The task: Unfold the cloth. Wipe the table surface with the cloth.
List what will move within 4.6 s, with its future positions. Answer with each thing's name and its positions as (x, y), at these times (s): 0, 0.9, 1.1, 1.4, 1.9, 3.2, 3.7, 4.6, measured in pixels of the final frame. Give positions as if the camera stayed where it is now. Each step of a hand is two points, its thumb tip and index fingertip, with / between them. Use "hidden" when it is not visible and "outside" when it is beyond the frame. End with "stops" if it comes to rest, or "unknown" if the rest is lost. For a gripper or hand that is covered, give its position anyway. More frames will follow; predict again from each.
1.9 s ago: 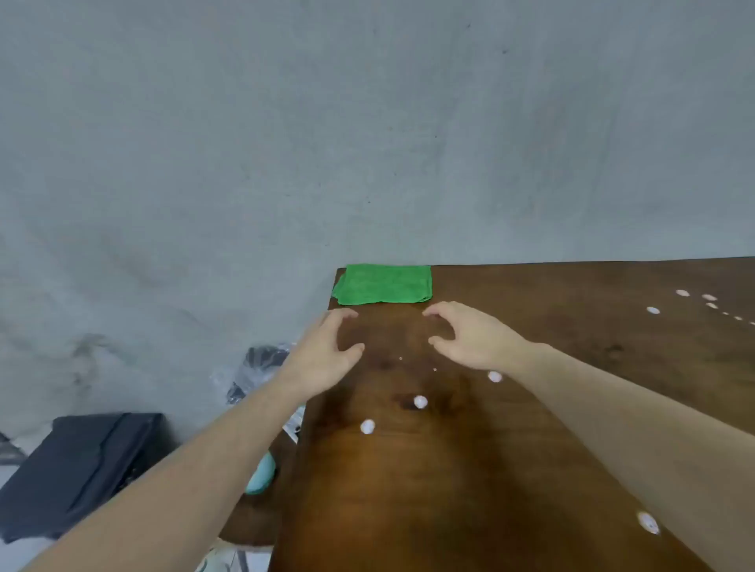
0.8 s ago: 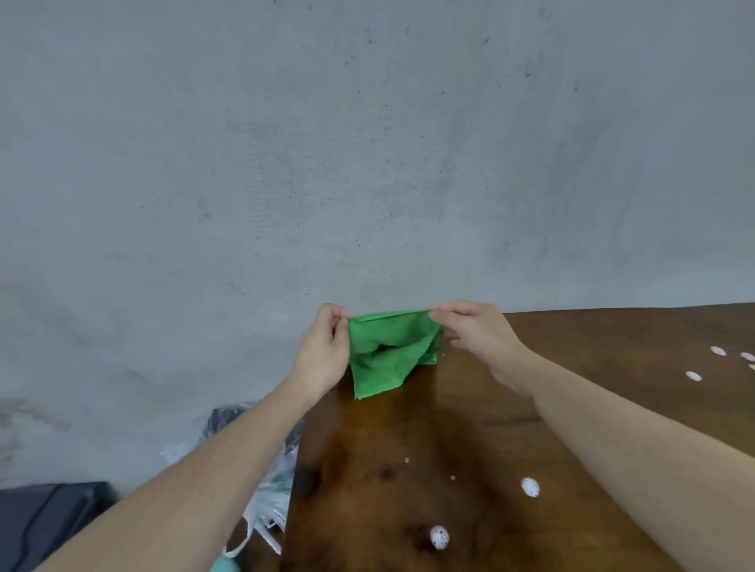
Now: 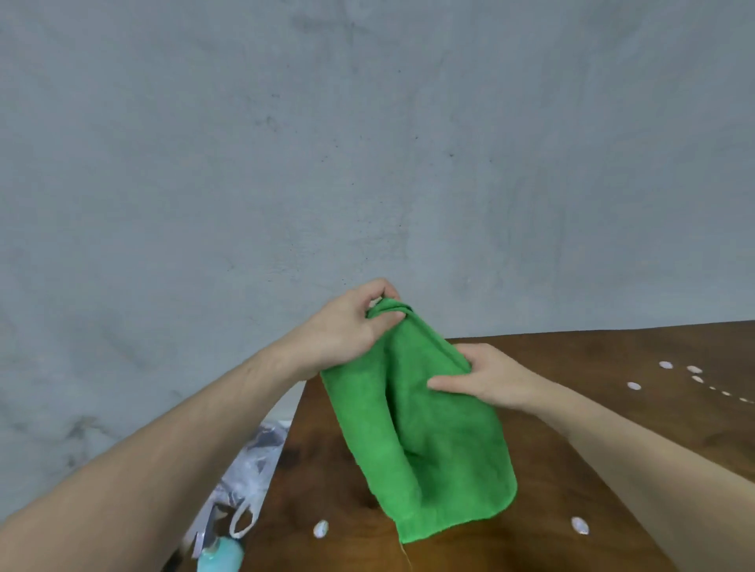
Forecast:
green cloth: (422, 430) (385, 517) (368, 520) (347, 499) (363, 380) (355, 394) outside outside
left hand: (404, 309)/(400, 313) (312, 445)/(306, 445) (306, 445)/(300, 445) (283, 416)/(291, 420) (297, 405)/(300, 397) (263, 442)/(292, 457) (231, 567)/(245, 555) outside
right hand: (425, 383)/(428, 374) (445, 402)/(437, 389) (347, 474)/(341, 445) (310, 476)/(315, 440) (326, 367)/(329, 350) (295, 404)/(302, 382) outside outside

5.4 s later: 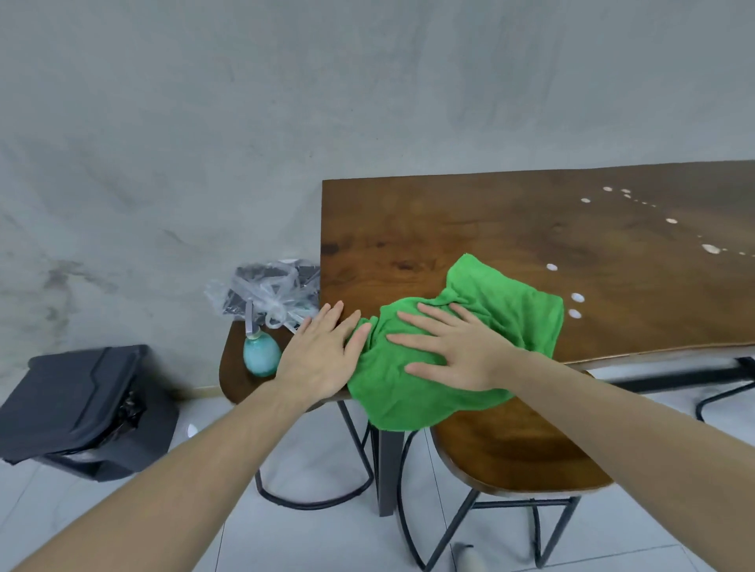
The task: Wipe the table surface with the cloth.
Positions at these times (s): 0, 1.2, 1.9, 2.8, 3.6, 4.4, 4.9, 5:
green cloth: (454, 342) (413, 202) (438, 200) (528, 326) (571, 337) (536, 246) (481, 196) (475, 195)
left hand: (365, 326)/(358, 308) (391, 224)/(376, 215) (386, 231)/(376, 225) (450, 306)/(445, 304) (482, 317)/(475, 305) (491, 226)/(475, 226) (506, 213)/(479, 206) (507, 215)/(479, 209)
right hand: (409, 364)/(387, 332) (386, 191)/(378, 183) (415, 186)/(409, 179) (486, 350)/(457, 319) (562, 369)/(531, 340) (518, 239)/(490, 228) (461, 189)/(453, 180) (454, 190)/(442, 180)

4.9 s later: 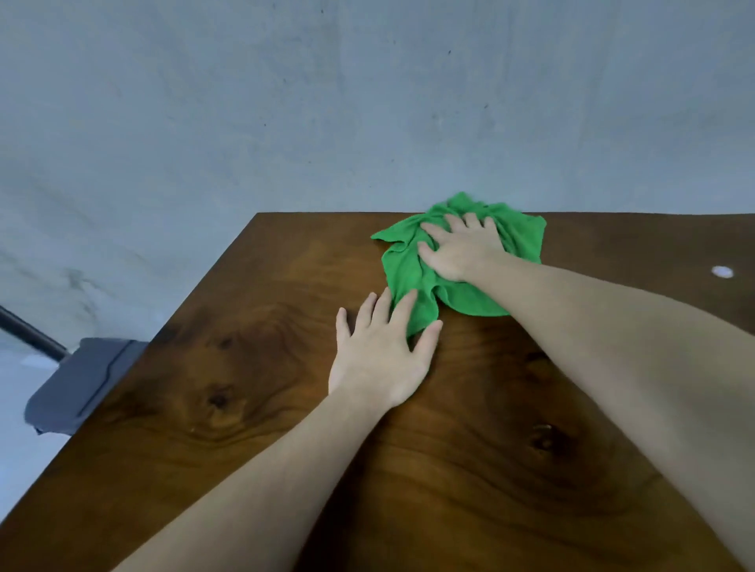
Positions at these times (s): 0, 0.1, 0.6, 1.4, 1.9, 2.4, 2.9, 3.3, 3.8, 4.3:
green cloth: (460, 255) (451, 251) (528, 249) (583, 335) (589, 448) outside outside outside (729, 464) (692, 307)
left hand: (435, 320)/(415, 288) (437, 322)/(415, 293) (438, 324)/(422, 293) (482, 380)/(471, 351) (448, 461)/(440, 422) outside/(475, 571) outside outside (616, 399)/(586, 365) (634, 347)/(596, 310)
right hand: (419, 245)/(423, 223) (406, 245)/(404, 223) (494, 234)/(494, 214) (550, 324)/(532, 287) (507, 459)/(491, 389) outside outside outside (680, 461)/(603, 387) (656, 291)/(629, 260)

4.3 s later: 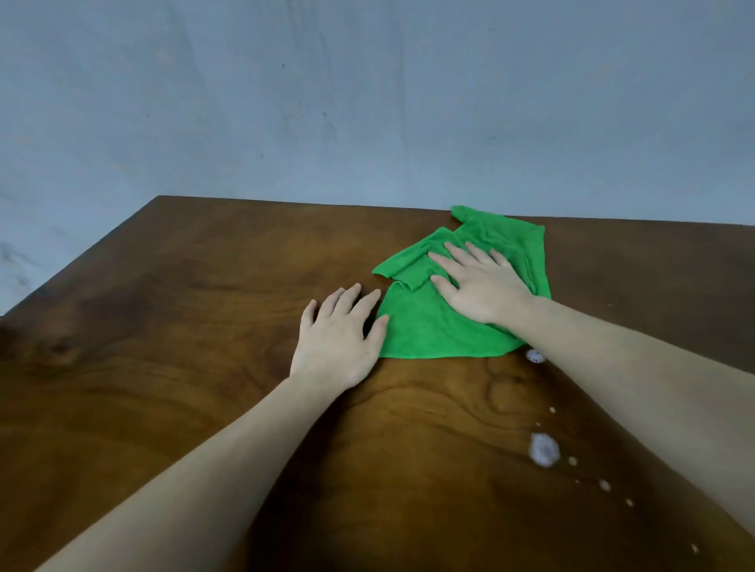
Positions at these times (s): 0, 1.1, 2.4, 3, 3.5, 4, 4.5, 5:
green cloth: (466, 289) (510, 276) outside outside (591, 409) (571, 279) (605, 254) (705, 325)
left hand: (384, 313)/(379, 286) (386, 312)/(380, 293) (382, 561)/(390, 509) (431, 551)/(439, 497) (511, 390)/(501, 364) (561, 314)/(537, 297) (559, 315)/(538, 299) (581, 361)/(557, 342)
right hand: (434, 274)/(431, 250) (452, 274)/(458, 247) outside outside (554, 400)/(518, 350) (532, 279)/(507, 252) (583, 246)/(562, 226) (640, 338)/(631, 292)

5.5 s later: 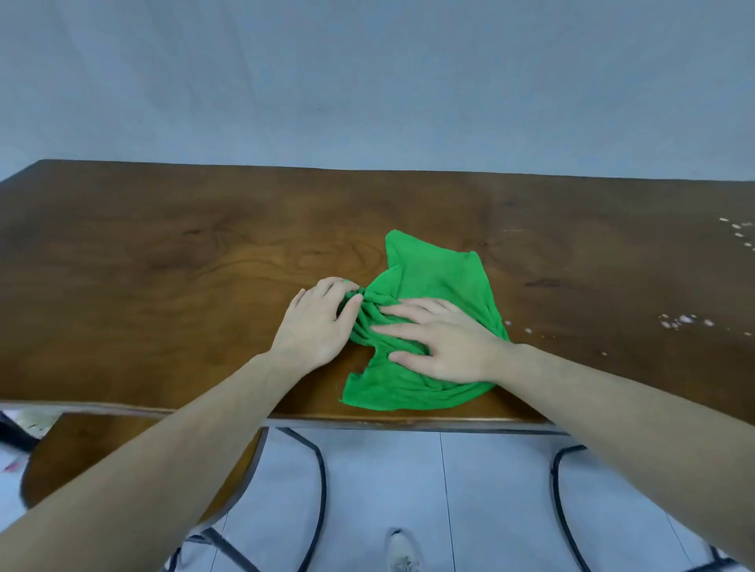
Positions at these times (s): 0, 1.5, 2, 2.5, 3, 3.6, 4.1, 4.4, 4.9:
green cloth: (425, 324) (492, 270) (465, 209) (482, 199) (512, 207) (527, 322) (568, 370) (599, 383) (569, 293)
left hand: (356, 295)/(359, 289) (446, 255)/(437, 244) (467, 222)/(451, 207) (468, 223)/(455, 212) (468, 219)/(459, 214) (467, 284)/(462, 278) (509, 327)/(504, 321) (521, 322)/(514, 316) (527, 253)/(515, 248)
right hand: (390, 352)/(371, 323) (470, 255)/(449, 237) (448, 199)/(433, 188) (470, 186)/(463, 175) (493, 209)/(486, 193) (497, 343)/(471, 314) (541, 417)/(511, 364) (597, 412)/(557, 369) (547, 275)/(523, 253)

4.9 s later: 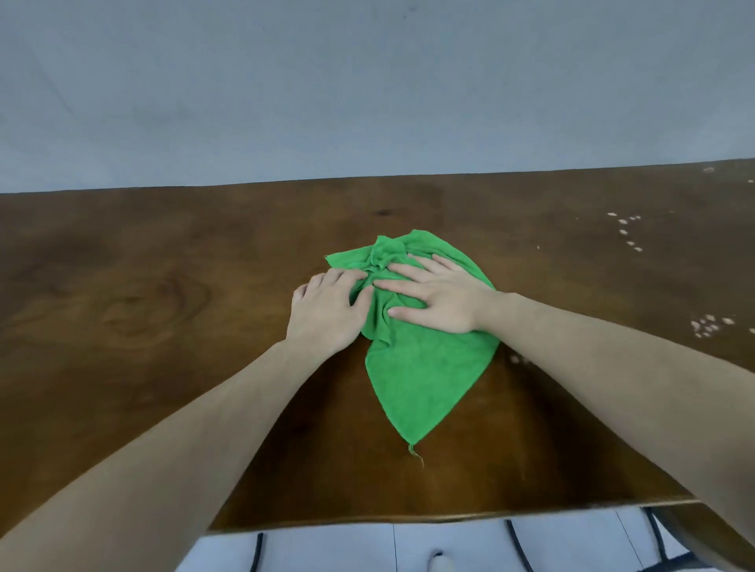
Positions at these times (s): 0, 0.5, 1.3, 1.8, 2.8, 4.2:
green cloth: (422, 324) (414, 220) (458, 218) (482, 343) (571, 402) (529, 207)
left hand: (368, 283)/(366, 273) (398, 236)/(388, 224) (400, 238)/(395, 232) (417, 335)/(410, 313) (468, 332)/(463, 324) (481, 231)/(468, 223)
right hand: (391, 308)/(377, 278) (392, 212)/(380, 196) (436, 224)/(434, 202) (448, 372)/(434, 324) (537, 374)/(502, 333) (521, 194)/(510, 183)

